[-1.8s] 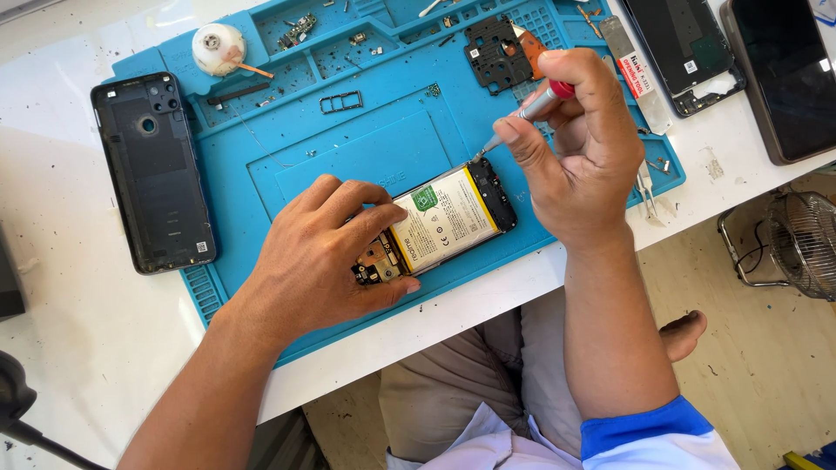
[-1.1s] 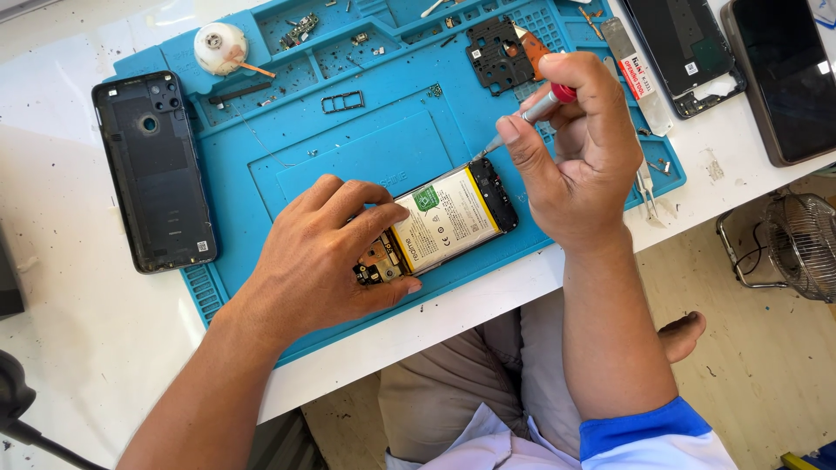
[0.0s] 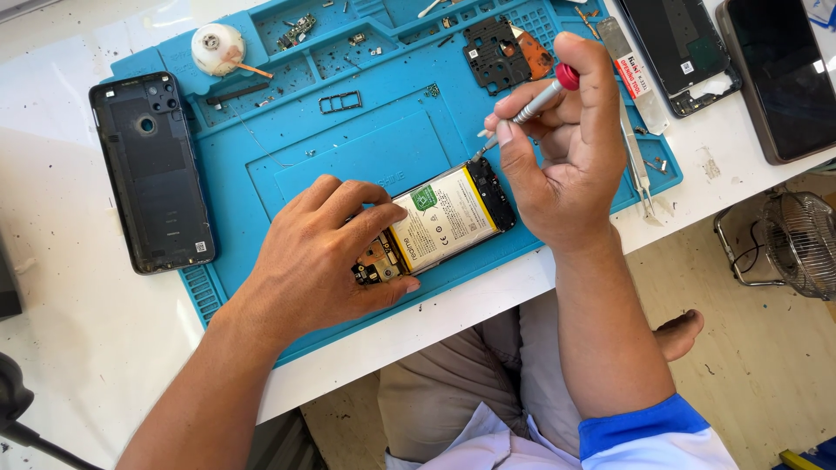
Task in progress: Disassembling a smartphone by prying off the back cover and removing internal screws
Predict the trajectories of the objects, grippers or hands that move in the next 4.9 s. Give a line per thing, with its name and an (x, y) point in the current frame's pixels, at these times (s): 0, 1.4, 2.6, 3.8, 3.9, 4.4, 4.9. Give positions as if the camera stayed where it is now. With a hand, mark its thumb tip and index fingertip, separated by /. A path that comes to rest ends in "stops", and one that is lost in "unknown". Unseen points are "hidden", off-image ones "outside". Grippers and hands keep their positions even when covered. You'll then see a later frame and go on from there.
silver precision screwdriver with red cap: (530, 110) (466, 164) (555, 121) (538, 131) (536, 132) (528, 136) (541, 130)
left hand: (420, 283)/(403, 214) (396, 221)/(389, 210) (375, 216)/(359, 190) (382, 230)/(368, 207) stops
right hand: (503, 120)/(564, 44) (453, 182)/(500, 115) (545, 115)/(591, 44) (513, 135)/(548, 81) (512, 134)/(543, 84) (510, 140)/(525, 92) (515, 135)/(549, 79)

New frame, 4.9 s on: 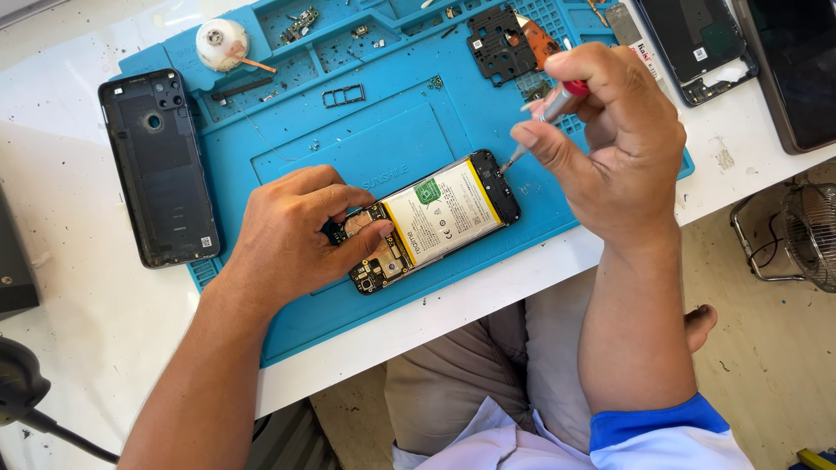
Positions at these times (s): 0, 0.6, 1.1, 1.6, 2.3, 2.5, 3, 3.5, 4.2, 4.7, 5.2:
left hand: (385, 225)/(372, 201) (386, 227)/(372, 201) (387, 228)/(373, 201) (388, 230)/(374, 201) (389, 229)/(374, 201) (389, 230)/(374, 201) (389, 230)/(375, 202) (389, 230)/(375, 202) (387, 228)/(373, 202) (377, 211)/(370, 204) (375, 208)/(370, 206)
right hand: (518, 126)/(552, 68) (531, 131)/(543, 79) (550, 122)/(558, 75) (536, 115)/(553, 76) (547, 112)/(565, 75) (550, 119)/(560, 79) (540, 116)/(557, 78) (532, 122)/(562, 72) (531, 122)/(545, 87) (538, 127)/(548, 86) (530, 129)/(557, 69)

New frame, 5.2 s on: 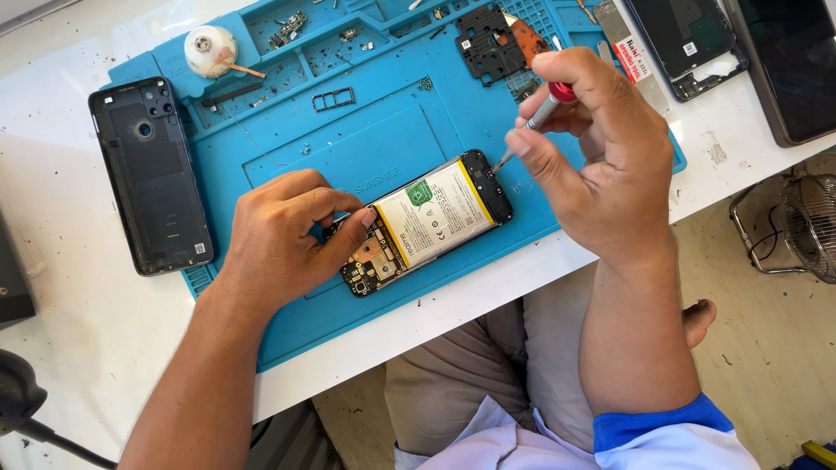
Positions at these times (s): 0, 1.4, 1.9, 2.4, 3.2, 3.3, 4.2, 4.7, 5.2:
silver precision screwdriver with red cap: (533, 123) (537, 122) (540, 122) (464, 158) (487, 139) (502, 129) (522, 130) (504, 149) (499, 148)
left hand: (366, 211)/(362, 209) (367, 211)/(363, 211) (369, 212)/(365, 211) (384, 223)/(380, 204) (302, 150)/(303, 145) (304, 150)/(303, 139) (366, 208)/(355, 198) (369, 212)/(361, 201) (370, 213)/(362, 206)
right hand: (516, 130)/(541, 69) (528, 125)/(555, 57) (529, 125)/(565, 53) (459, 168)/(495, 95) (474, 147)/(524, 75) (490, 134)/(547, 61) (512, 130)/(538, 64) (480, 151)/(499, 111) (472, 155)/(488, 111)

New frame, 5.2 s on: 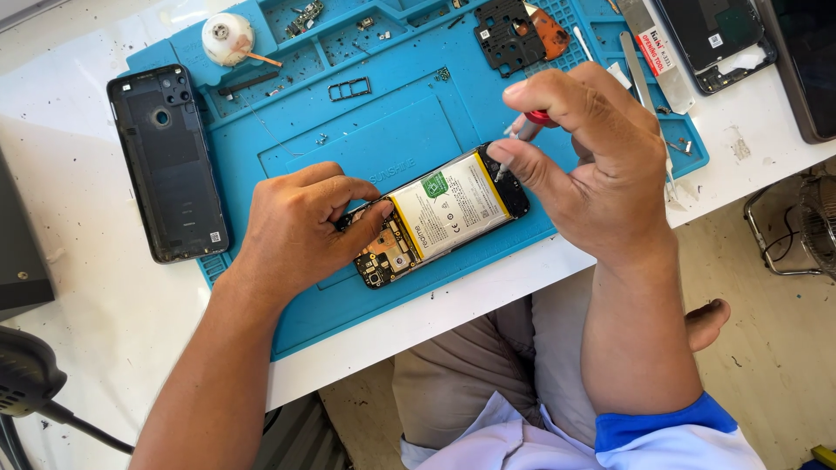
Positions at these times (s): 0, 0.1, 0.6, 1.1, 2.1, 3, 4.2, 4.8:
silver precision screwdriver with red cap: (521, 138) (522, 144) (523, 142) (541, 126) (535, 144) (545, 143) (538, 149) (527, 148)
right hand: (493, 146)/(511, 101) (502, 143)/(513, 107) (503, 139)/(515, 113) (518, 124)/(541, 82) (521, 143)/(547, 110) (534, 148)/(544, 115) (511, 165)/(526, 116) (512, 159)/(529, 111)

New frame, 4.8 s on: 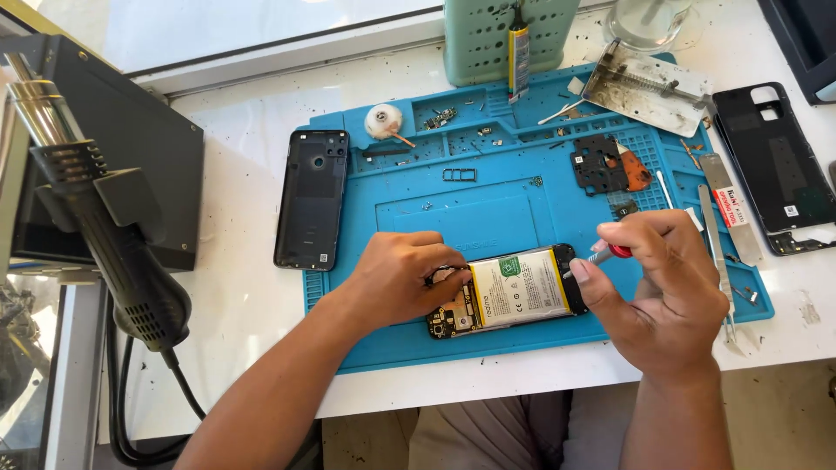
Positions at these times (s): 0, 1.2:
right hand: (583, 263)/(606, 232) (596, 250)/(625, 220)

